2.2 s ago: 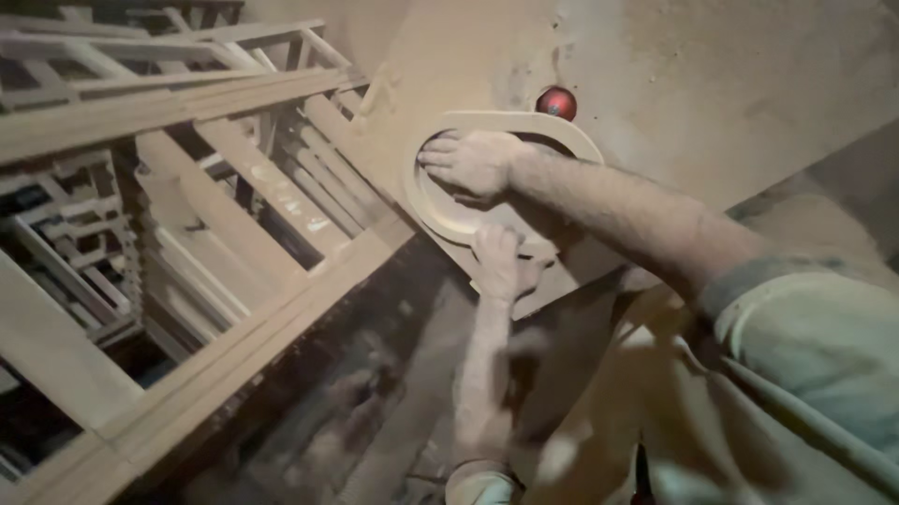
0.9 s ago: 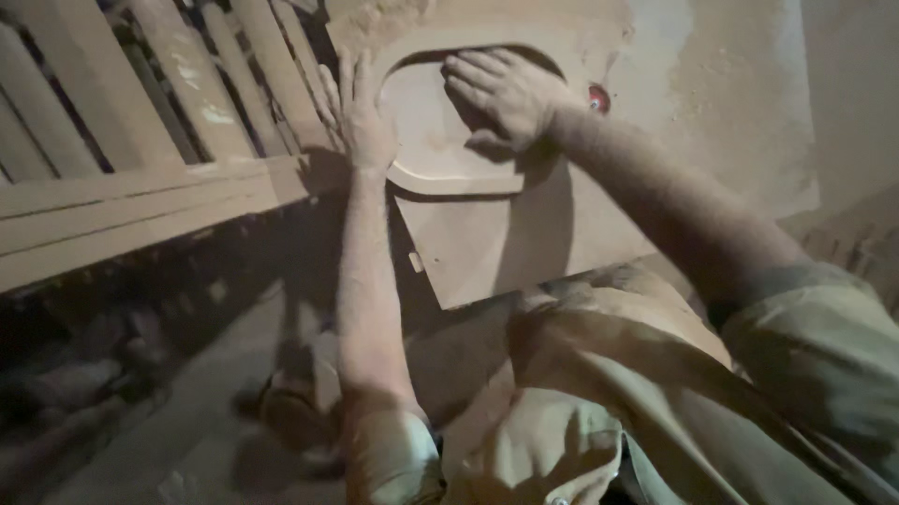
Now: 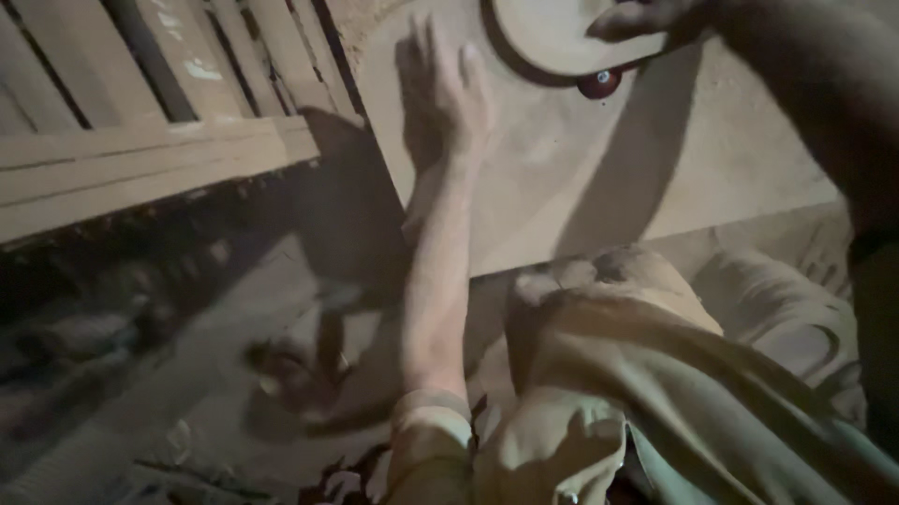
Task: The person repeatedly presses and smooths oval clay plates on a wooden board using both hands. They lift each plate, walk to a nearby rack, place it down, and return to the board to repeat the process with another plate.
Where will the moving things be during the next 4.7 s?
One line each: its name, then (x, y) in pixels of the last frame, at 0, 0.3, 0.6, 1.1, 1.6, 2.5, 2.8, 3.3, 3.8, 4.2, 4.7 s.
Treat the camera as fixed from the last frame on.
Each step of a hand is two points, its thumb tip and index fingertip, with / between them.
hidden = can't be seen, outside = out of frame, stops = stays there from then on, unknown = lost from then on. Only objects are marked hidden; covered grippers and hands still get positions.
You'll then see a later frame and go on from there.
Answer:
oval rimmed tray: hidden hidden (659, 186) (513, 267) (348, 371) (275, 374) stops
oval rimmed tray: (798, 353) (798, 353) (798, 353) (798, 353) (798, 353) (798, 353) (798, 353) (723, 360) (742, 368) (631, 258) (471, 162)
left hand: (468, 46)/(426, 11) (456, 269)/(419, 257) (527, 278)/(524, 259) (458, 348)/(460, 332) (326, 445)/(328, 432) (398, 396)/(394, 381) (427, 397)/(420, 379) (511, 402)/(498, 384) (574, 387)/(568, 364) (645, 376)/(622, 360) (440, 250)/(437, 236)

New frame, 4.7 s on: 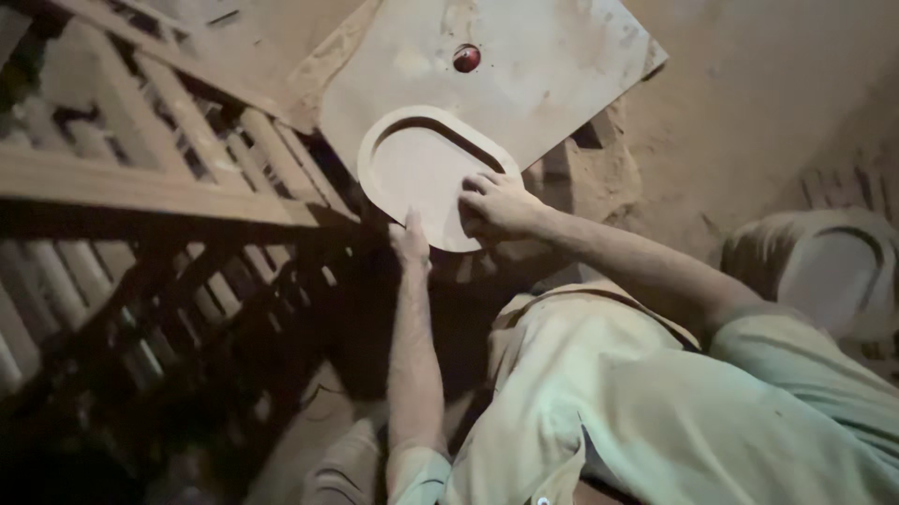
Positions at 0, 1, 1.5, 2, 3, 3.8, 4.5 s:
oval rimmed tray: (438, 178) (430, 134) (424, 115) (412, 93) (385, 55) (363, 53) (359, 60)
left hand: (415, 204)/(415, 207) (413, 170)/(407, 168) (405, 152)/(402, 145) (399, 131)/(394, 126) (378, 93)/(375, 85) (376, 89)/(368, 86) (388, 83)/(378, 91)
right hand: (473, 228)/(462, 195) (418, 156)/(427, 106) (410, 136)/(414, 85) (402, 112)/(398, 59) (377, 72)/(366, 25) (357, 61)/(333, 23) (347, 55)/(328, 43)

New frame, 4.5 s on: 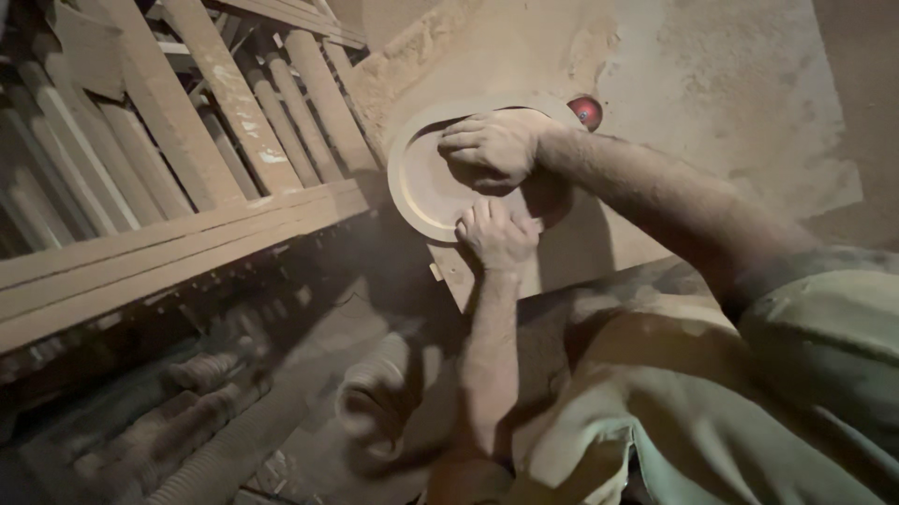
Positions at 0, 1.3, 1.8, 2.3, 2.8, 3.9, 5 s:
oval rimmed tray: (486, 170) (525, 257) (524, 264) (528, 265) (533, 269) (551, 293) (556, 279)
left hand: (517, 208)/(502, 212) (464, 232)/(468, 196) (448, 246)/(453, 222) (454, 269)/(451, 243) (475, 296)/(460, 270) (553, 342)/(532, 291) (561, 315)/(514, 280)
right hand: (476, 184)/(455, 164) (517, 277)/(523, 223) (518, 289)/(514, 233) (523, 285)/(505, 234) (532, 278)/(500, 248) (532, 293)/(548, 240) (525, 290)/(528, 231)

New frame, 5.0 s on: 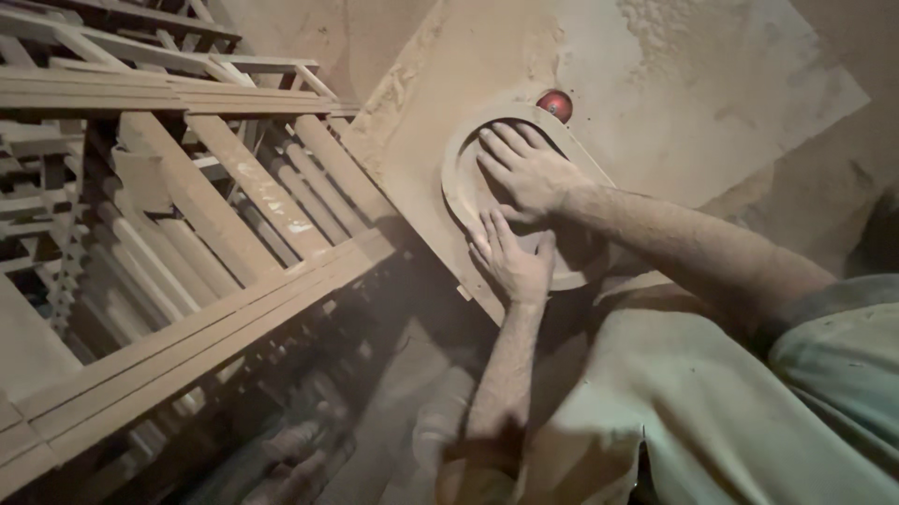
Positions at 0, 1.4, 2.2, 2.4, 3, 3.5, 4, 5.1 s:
oval rimmed tray: (528, 195) (524, 193) (490, 151) (489, 152) (485, 175) (495, 185) (497, 186) (507, 204)
left hand: (550, 234)/(494, 211) (557, 235)/(502, 208) (469, 187)/(463, 177) (470, 193)/(463, 183) (494, 217)/(482, 215) (519, 226)/(506, 228) (521, 226)/(512, 230) (471, 232)/(445, 192)
right hand: (497, 209)/(483, 151) (520, 211)/(518, 152) (482, 173)/(483, 106) (481, 176)/(477, 110) (476, 191)/(445, 145) (480, 213)/(440, 195) (477, 213)/(461, 172) (498, 234)/(487, 173)

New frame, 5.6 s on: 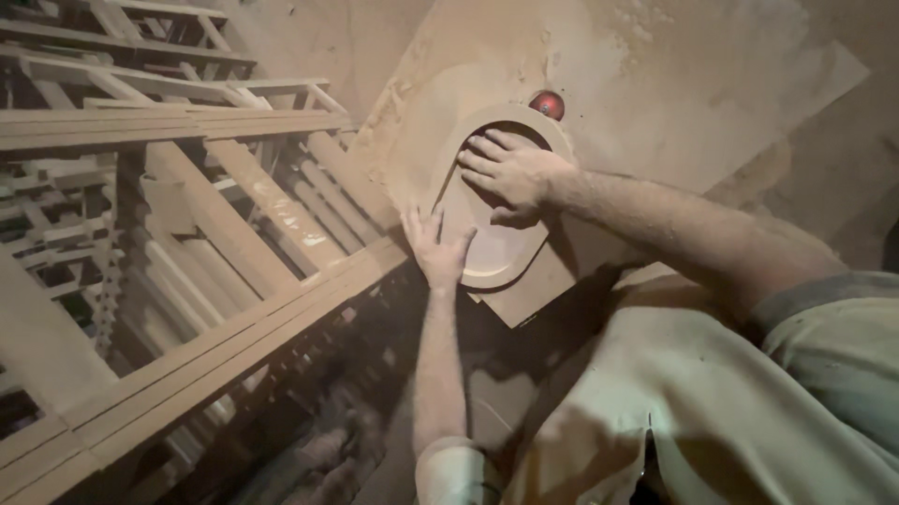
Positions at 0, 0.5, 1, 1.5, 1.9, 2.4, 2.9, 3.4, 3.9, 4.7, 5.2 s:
oval rimmed tray: (503, 196) (505, 194) (505, 199) (508, 194) (508, 195) (521, 201) (525, 199) (552, 199) (533, 184) (454, 129) hidden
left hand: (476, 232)/(440, 208) (477, 232)/(444, 206) (495, 237)/(456, 225) (504, 241)/(463, 225) (511, 250)/(467, 207) (547, 249)/(486, 223) (561, 237)/(500, 229) (590, 250)/(526, 232) (569, 229)/(522, 191) (475, 161)/(451, 137) (541, 313)/(519, 300)
right hand: (497, 221)/(466, 170) (498, 219)/(470, 169) (503, 214)/(466, 180) (490, 209)/(472, 170) (492, 219)/(468, 175) (513, 229)/(470, 189) (520, 226)/(472, 194) (537, 231)/(518, 184) (526, 205)/(504, 157) (459, 148)/(430, 123) unknown

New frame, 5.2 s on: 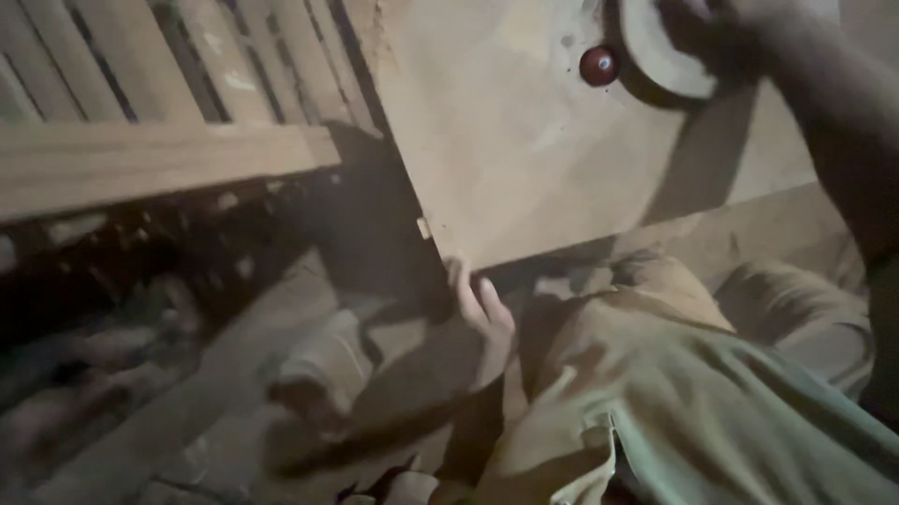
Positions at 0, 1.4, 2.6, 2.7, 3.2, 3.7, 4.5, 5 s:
oval rimmed tray: hidden (428, 373) (299, 405) (299, 403) (290, 404) (292, 410) hidden hidden
oval rimmed tray: (823, 356) (823, 356) (823, 356) (823, 356) (823, 356) (823, 356) (823, 356) (715, 345)
left hand: (484, 273)/(467, 252) (414, 428)/(419, 418) (321, 432)/(328, 429) (319, 431)/(326, 428) (279, 434)/(287, 431) (330, 455)/(335, 445) (413, 384)/(407, 367) (500, 411)/(492, 389)

